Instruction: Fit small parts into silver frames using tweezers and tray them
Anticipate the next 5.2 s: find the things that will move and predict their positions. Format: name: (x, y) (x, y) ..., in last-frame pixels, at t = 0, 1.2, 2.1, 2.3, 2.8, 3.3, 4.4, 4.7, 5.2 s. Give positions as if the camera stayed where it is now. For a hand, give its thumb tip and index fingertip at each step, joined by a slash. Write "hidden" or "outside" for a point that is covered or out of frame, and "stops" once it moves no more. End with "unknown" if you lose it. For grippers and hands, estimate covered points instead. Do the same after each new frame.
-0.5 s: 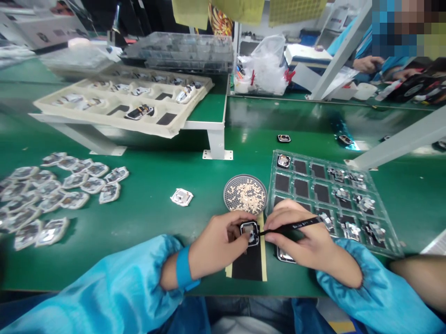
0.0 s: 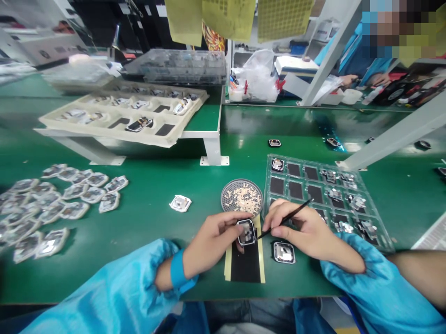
black tweezers: (286, 218) (278, 219) (332, 218) (340, 212) (270, 199) (260, 206) (262, 203) (259, 205) (260, 206)
silver watch frame: (245, 232) (254, 242) (245, 239) (245, 236) (231, 215) (235, 213) (238, 210) (238, 213) (238, 215)
small metallic component module: (320, 215) (320, 215) (321, 218) (325, 216) (248, 209) (236, 208) (238, 210) hidden hidden
left hand: (248, 226)/(254, 216) (255, 242)/(260, 227) (260, 238)/(251, 226) (255, 225)/(250, 224) (241, 212)/(237, 204) (228, 204)/(236, 198) (243, 219)/(242, 199) (244, 220)/(245, 204) (245, 219)/(245, 211)
right hand: (274, 233)/(275, 229) (262, 230)/(263, 222) (327, 221)/(328, 217) (327, 212)/(326, 205) (251, 211)/(253, 205) (240, 216)/(243, 221) (244, 215)/(246, 203) (243, 217)/(244, 205) (241, 218)/(246, 216)

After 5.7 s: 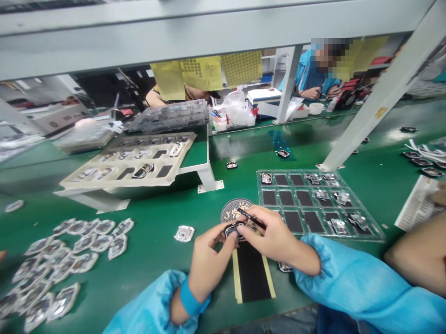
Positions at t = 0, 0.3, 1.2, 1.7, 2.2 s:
silver watch frame: (234, 230) (238, 233) (230, 227) (226, 223) (239, 233)
left hand: (236, 232)/(237, 224) (236, 234)/(240, 226) (231, 228)/(230, 224) (229, 220)/(225, 221) (236, 236)/(238, 231)
right hand: (241, 229)/(240, 219) (247, 226)/(245, 223) (250, 224)/(249, 221) (252, 216)/(249, 216) (250, 223)/(249, 219)

